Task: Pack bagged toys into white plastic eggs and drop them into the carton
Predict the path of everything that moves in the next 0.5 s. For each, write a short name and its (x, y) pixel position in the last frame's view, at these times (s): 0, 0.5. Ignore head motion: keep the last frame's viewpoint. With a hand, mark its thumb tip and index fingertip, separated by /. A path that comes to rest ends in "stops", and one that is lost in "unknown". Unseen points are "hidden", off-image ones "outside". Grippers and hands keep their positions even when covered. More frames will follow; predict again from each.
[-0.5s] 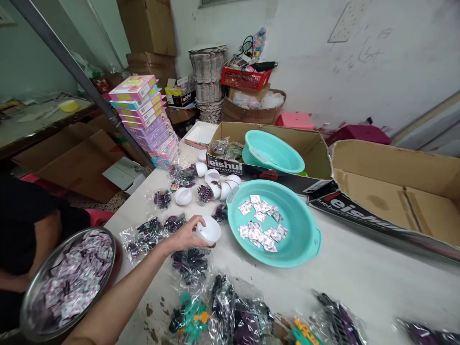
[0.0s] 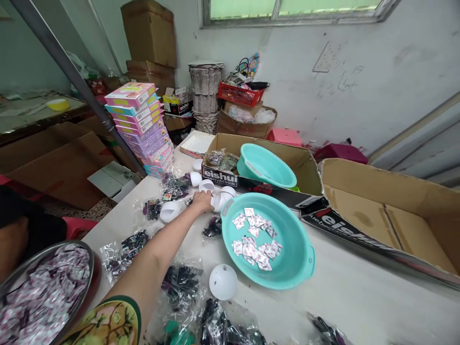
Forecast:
white egg half: (215, 200) (206, 217)
left hand: (214, 209)/(212, 196) (204, 219)/(202, 205)

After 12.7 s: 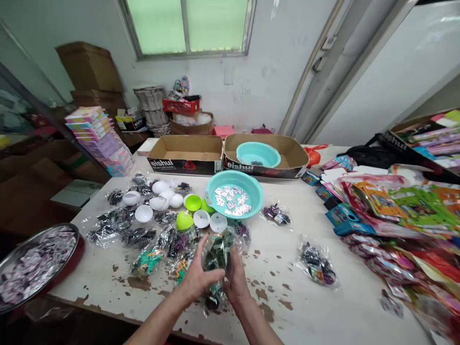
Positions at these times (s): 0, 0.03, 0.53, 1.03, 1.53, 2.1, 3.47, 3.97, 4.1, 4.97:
white egg half: (201, 218) (201, 218) (201, 218) (201, 214) (206, 232) stops
bagged dark green toy: (217, 253) (219, 252) (189, 136) (193, 150) stops
lime green egg half: (207, 206) (207, 206) (207, 206) (207, 206) (207, 206) (207, 206) (207, 206) (208, 208) (208, 208) (199, 159)
white egg half: (159, 203) (159, 203) (159, 203) (159, 203) (159, 203) (151, 199) (268, 278) (268, 269) stops
left hand: (219, 267)/(206, 235) (218, 268)/(207, 237) (173, 145)/(158, 136) (203, 223)/(205, 225) (179, 220)/(178, 214) (162, 203)/(161, 205) (186, 215)/(188, 213) (211, 211)/(206, 198) (212, 215)/(206, 202) (206, 250)/(208, 250)
right hand: (235, 246)/(232, 234) (233, 248)/(233, 234) (262, 281)/(266, 278) (238, 261)/(239, 254) (223, 261)/(222, 247) (243, 282)/(243, 269) (271, 258)/(283, 255) (246, 255)/(252, 248) unknown

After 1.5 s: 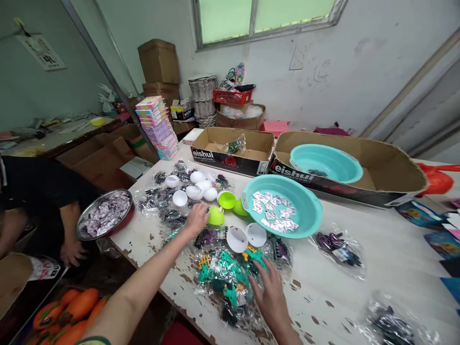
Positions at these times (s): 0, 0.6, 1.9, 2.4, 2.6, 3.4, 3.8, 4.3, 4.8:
lime green egg half: (240, 208) (240, 208) (240, 208) (241, 210) (242, 209) (241, 155) stops
white egg half: (194, 193) (189, 186) (311, 328) (313, 319) stops
white egg half: hidden hidden (341, 331) (357, 339) stops
handful of small white sachets: hidden hidden hidden hidden hidden hidden (270, 211) (267, 205) (238, 206)
left hand: (211, 214)/(211, 207) (197, 193)/(196, 194) (218, 211)/(220, 208) (247, 214)/(243, 199) (246, 220)/(242, 203) (234, 257)/(236, 256) (275, 218)/(279, 209) (273, 211)/(277, 209) (240, 208)/(241, 205)
right hand: (251, 275)/(253, 260) (274, 313)/(277, 298) (323, 304)/(341, 308) (283, 282)/(293, 277) unknown

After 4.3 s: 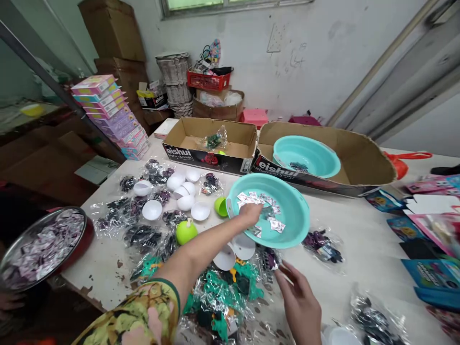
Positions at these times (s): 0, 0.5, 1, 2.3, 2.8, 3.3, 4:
white egg half: (201, 211) (201, 211) (201, 211) (201, 211) (201, 211) (197, 209) (319, 283)
handful of small white sachets: (253, 212) (222, 222) (215, 227) outside outside outside outside
left hand: (260, 219)/(263, 216) (224, 227)/(225, 220) (206, 207)/(207, 210) (225, 237)/(223, 239) (255, 256)/(259, 251) (195, 219)/(198, 221) (306, 290)/(311, 292)
right hand: (279, 273)/(285, 261) (227, 222)/(228, 220) (219, 221)/(222, 221) outside outside unknown

